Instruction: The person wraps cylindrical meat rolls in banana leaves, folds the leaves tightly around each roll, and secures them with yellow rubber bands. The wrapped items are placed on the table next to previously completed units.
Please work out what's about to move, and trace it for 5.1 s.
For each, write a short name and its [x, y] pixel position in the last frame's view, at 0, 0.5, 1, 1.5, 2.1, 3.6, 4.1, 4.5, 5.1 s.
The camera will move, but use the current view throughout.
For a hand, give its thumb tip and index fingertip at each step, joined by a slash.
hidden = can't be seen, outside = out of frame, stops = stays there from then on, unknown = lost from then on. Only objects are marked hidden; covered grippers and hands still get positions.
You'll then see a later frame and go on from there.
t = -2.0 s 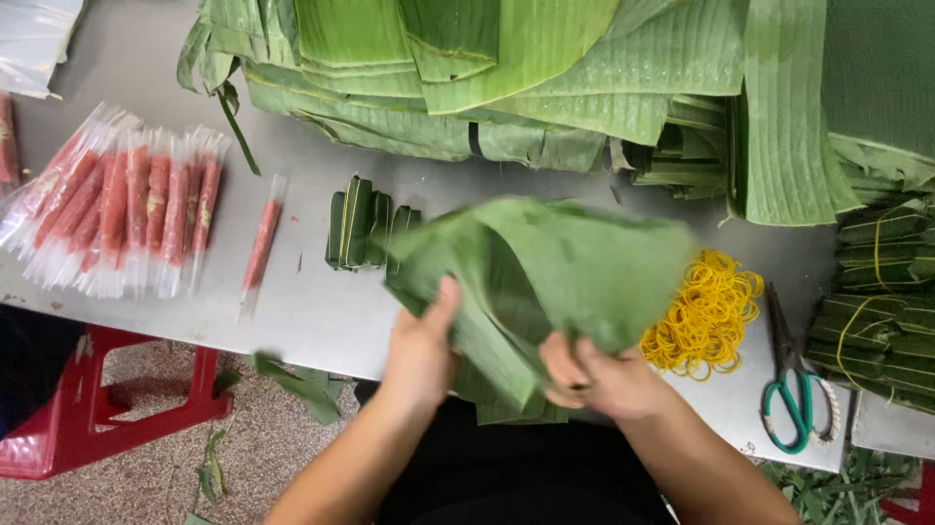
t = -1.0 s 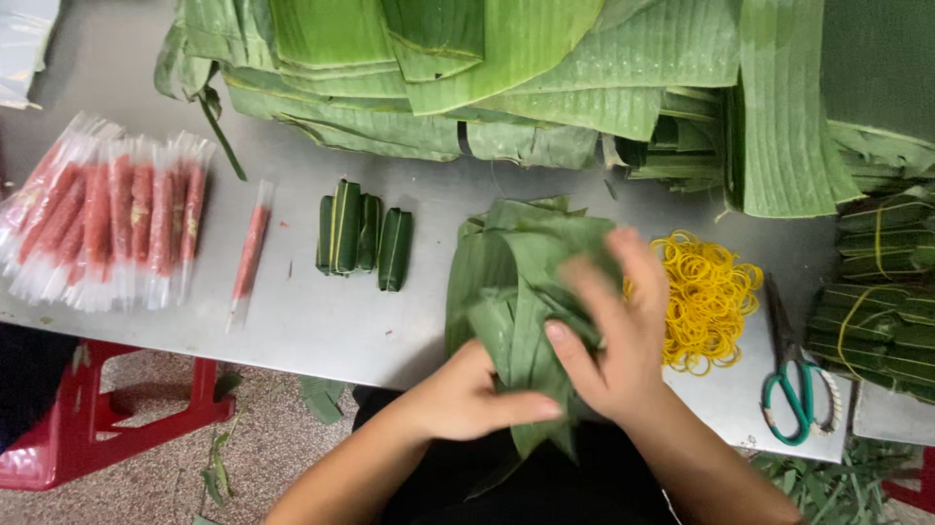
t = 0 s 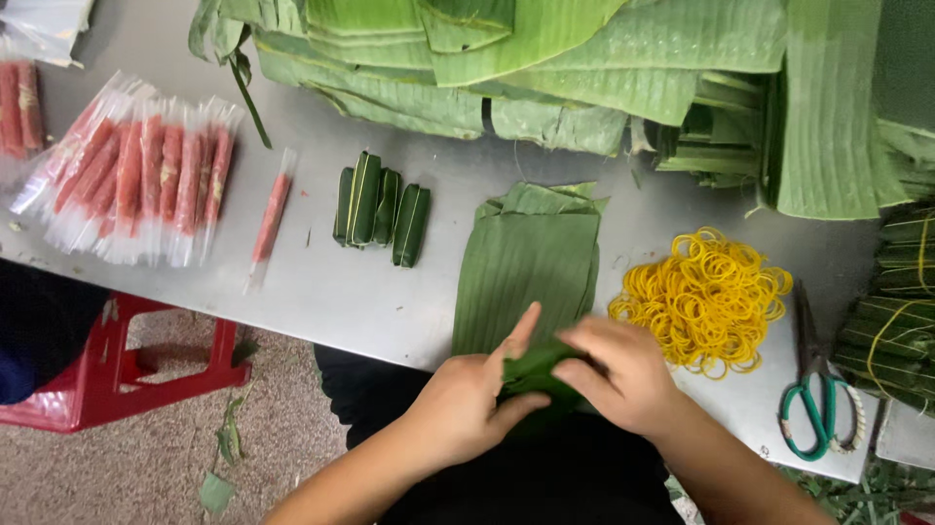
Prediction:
folded banana leaf piece: [541, 372] [534, 288] [534, 279] [535, 283] [542, 287] [537, 239] [531, 306] [542, 312] hidden
pink meat roll in plastic: [272, 219] [272, 219] [272, 219] [279, 202] [540, 305] hidden hidden hidden hidden
green banana leaf wrapper: [529, 284] [529, 284] [529, 284] [529, 284] [529, 284] [529, 284] [550, 270] [553, 271] [551, 252]
left hand: [547, 409]/[534, 299] [517, 372]/[523, 335] [532, 390]/[541, 370] [284, 237]/[253, 208] [496, 303]/[488, 309] [522, 372]/[545, 338] [514, 375]/[531, 346] [526, 337]/[530, 307] [547, 318]/[549, 293]
right hand: [565, 371]/[569, 351] [546, 326]/[521, 297] [536, 321]/[512, 287] [525, 334]/[526, 301] [577, 315]/[593, 322] [551, 269]/[549, 234] [547, 351]/[545, 298] [565, 349]/[547, 303] [558, 328]/[555, 293]

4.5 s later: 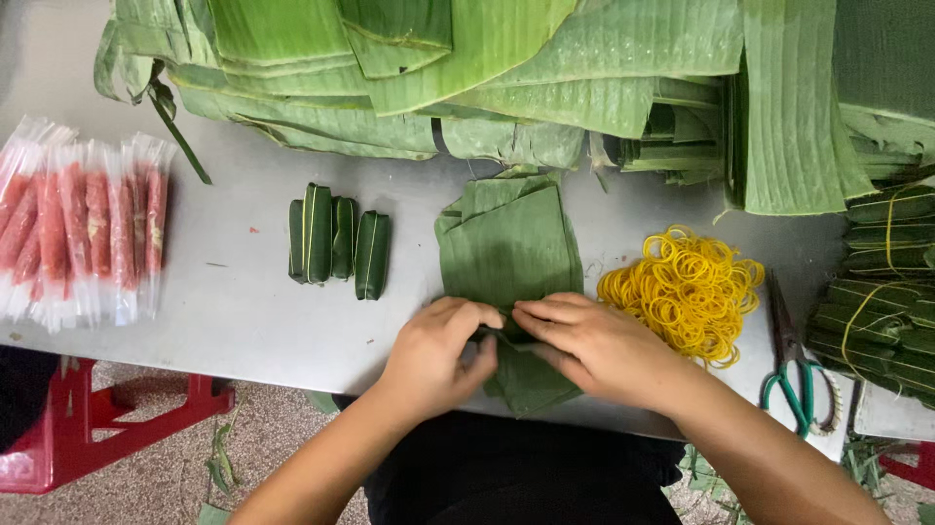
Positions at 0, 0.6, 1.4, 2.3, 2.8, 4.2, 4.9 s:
green banana leaf wrapper: [511, 284] [506, 265] [512, 250] [529, 325] [537, 324] [575, 377] [605, 374]
left hand: [494, 351]/[494, 321] [513, 330]/[512, 305] [501, 283]/[499, 252] [531, 340]/[536, 288] [542, 336]/[532, 271] [532, 371]/[565, 375] [557, 440]/[565, 320]
right hand: [536, 357]/[514, 312] [527, 336]/[520, 301] [525, 287]/[516, 256] [535, 330]/[519, 265] [524, 388]/[520, 324] [542, 402]/[540, 347] [598, 341]/[583, 300]

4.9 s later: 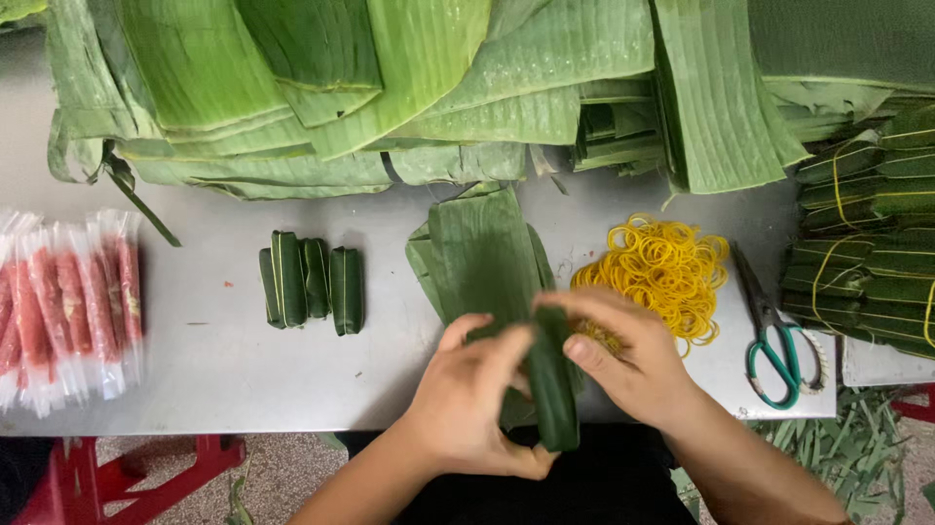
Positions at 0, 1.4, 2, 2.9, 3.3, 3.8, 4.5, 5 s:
green banana leaf wrapper: [552, 379] [517, 368] [505, 357] [502, 400] [501, 348] [395, 388] hidden hidden
yellow rubber band: hidden [656, 287] [517, 338] [535, 338] [498, 348] [395, 388] hidden hidden
light green banana leaf wrapper: [421, 61] [421, 61] [421, 61] [421, 61] [421, 61] [421, 61] [403, 149] [398, 215]
dark green banana leaf piece: [316, 55] [316, 55] [316, 55] [316, 55] [316, 55] [316, 55] [293, 199] [336, 264]
left hand: [545, 445]/[532, 326] [540, 434]/[504, 308] [529, 400]/[488, 298] [535, 416]/[444, 378] [529, 408]/[477, 295] [406, 438]/[380, 322] [256, 264]/[287, 215] [357, 279]/[391, 252]
right hand: [564, 342]/[547, 303] [655, 279]/[663, 268] [564, 396]/[558, 392] [537, 363]/[509, 308] [530, 405]/[498, 341] [457, 309]/[450, 307] [402, 311]/[353, 290] [493, 275]/[453, 253]

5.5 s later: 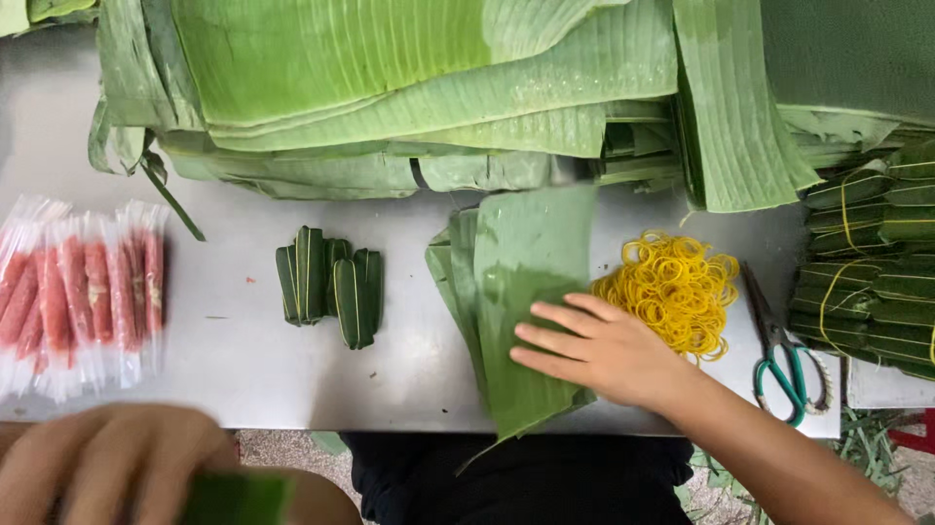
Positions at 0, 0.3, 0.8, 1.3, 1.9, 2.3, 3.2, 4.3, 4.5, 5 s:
dark green banana leaf piece: [237, 497] [516, 287] [371, 282] [583, 323] [543, 397] [536, 376] [509, 295] [512, 295] stops
pink meat roll in plastic: hidden hidden hidden hidden hidden hidden [158, 289] [479, 348] [505, 336] [518, 327]
left hand: [28, 466]/[12, 477] [480, 342]/[483, 326] [399, 290]/[404, 274] [534, 383]/[553, 363] [538, 389]/[540, 372] [530, 389]/[523, 335] [182, 303]/[152, 305] [466, 355]/[456, 329] [452, 335]/[477, 332] [489, 322]/[474, 335]
right hand: [566, 382]/[512, 345] [537, 378]/[525, 313] [712, 343]/[683, 336] [555, 328]/[557, 276] [535, 370]/[563, 337] [567, 357]/[561, 341] [514, 359]/[494, 330] [539, 355]/[522, 332] [563, 332]/[554, 349] [545, 328]/[561, 325]

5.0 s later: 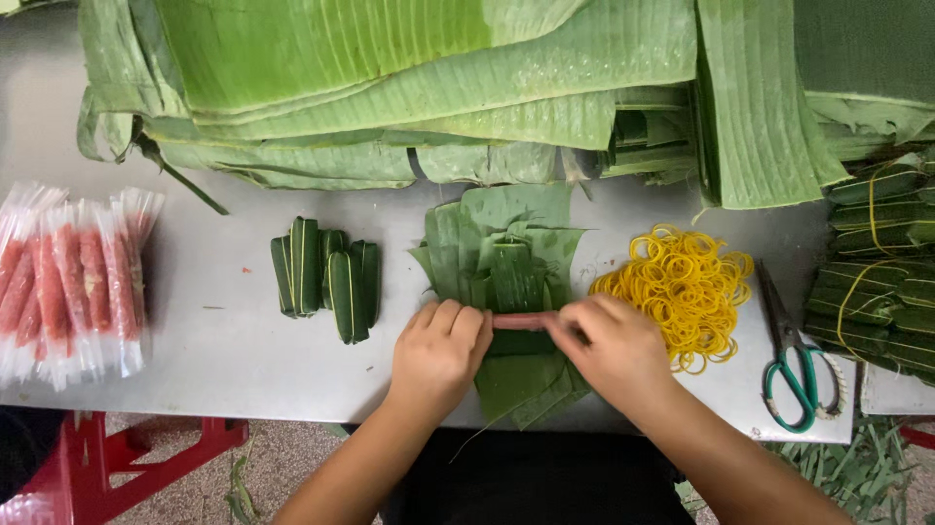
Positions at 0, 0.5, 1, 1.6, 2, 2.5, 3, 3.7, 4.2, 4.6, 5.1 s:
light green banana leaf wrapper: [519, 299] [519, 299] [519, 299] [519, 299] [512, 285] [511, 273] [514, 261] [508, 243] [505, 234] [518, 335] [526, 337]
dark green banana leaf piece: [517, 287] [509, 269] [518, 268] [503, 281] [512, 320] [501, 293] hidden hidden hidden hidden hidden
left hand: [488, 315]/[472, 328] [504, 307]/[501, 290] [511, 302]/[508, 278] [519, 406]/[525, 362] [523, 397]/[511, 378] [509, 298]/[497, 273] [508, 316]/[503, 294] [492, 276]/[490, 236] [502, 256]/[497, 211] [533, 344]/[530, 301] [534, 365]/[514, 259]
right hand: [547, 322]/[563, 319] [529, 314]/[527, 290] [529, 304]/[529, 273] [524, 309]/[519, 274] [541, 380]/[524, 310] [528, 329]/[529, 297] [525, 318]/[517, 287] [527, 272]/[511, 241] [526, 255]/[516, 208] [530, 314]/[511, 254] [528, 391]/[515, 299]

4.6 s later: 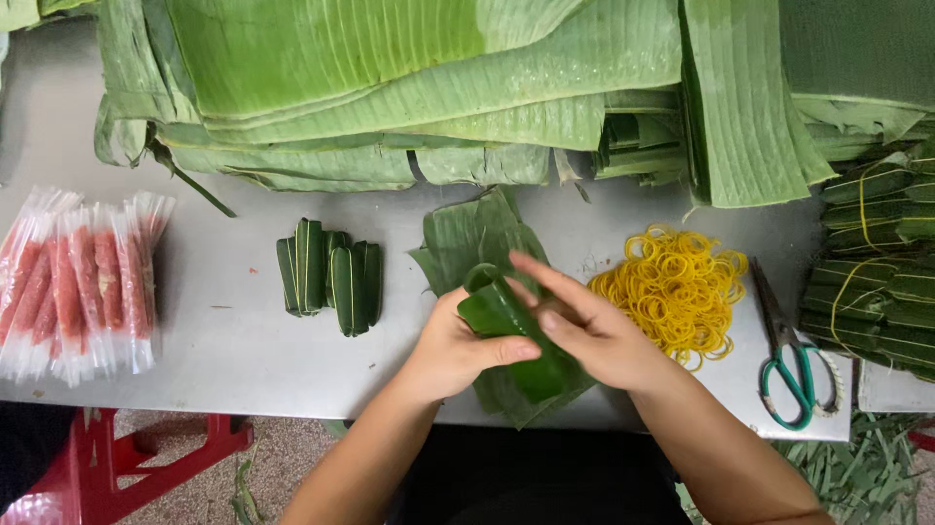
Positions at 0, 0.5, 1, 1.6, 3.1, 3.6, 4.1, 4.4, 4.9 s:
light green banana leaf wrapper: [514, 335] [522, 335] [526, 365] [533, 381] [517, 366] [537, 374] [516, 355] [517, 340] [523, 388]
yellow rubber band: hidden hidden hidden hidden [611, 333] [626, 348] [536, 340] [501, 340] [555, 332]
left hand: [533, 348]/[530, 307] [535, 369]/[515, 266] [518, 371]/[528, 301] [516, 369]/[562, 369] [532, 428]/[502, 305] [538, 449]/[537, 312] [538, 410]/[507, 294] [499, 384]/[520, 293] [550, 406]/[481, 345]
right hand: [531, 320]/[512, 262] [529, 396]/[516, 306] [530, 390]/[513, 323] [515, 392]/[518, 355] [621, 329]/[618, 313] [637, 339]/[640, 330] [558, 377]/[563, 383] [526, 400]/[542, 394] [569, 347]/[529, 300]

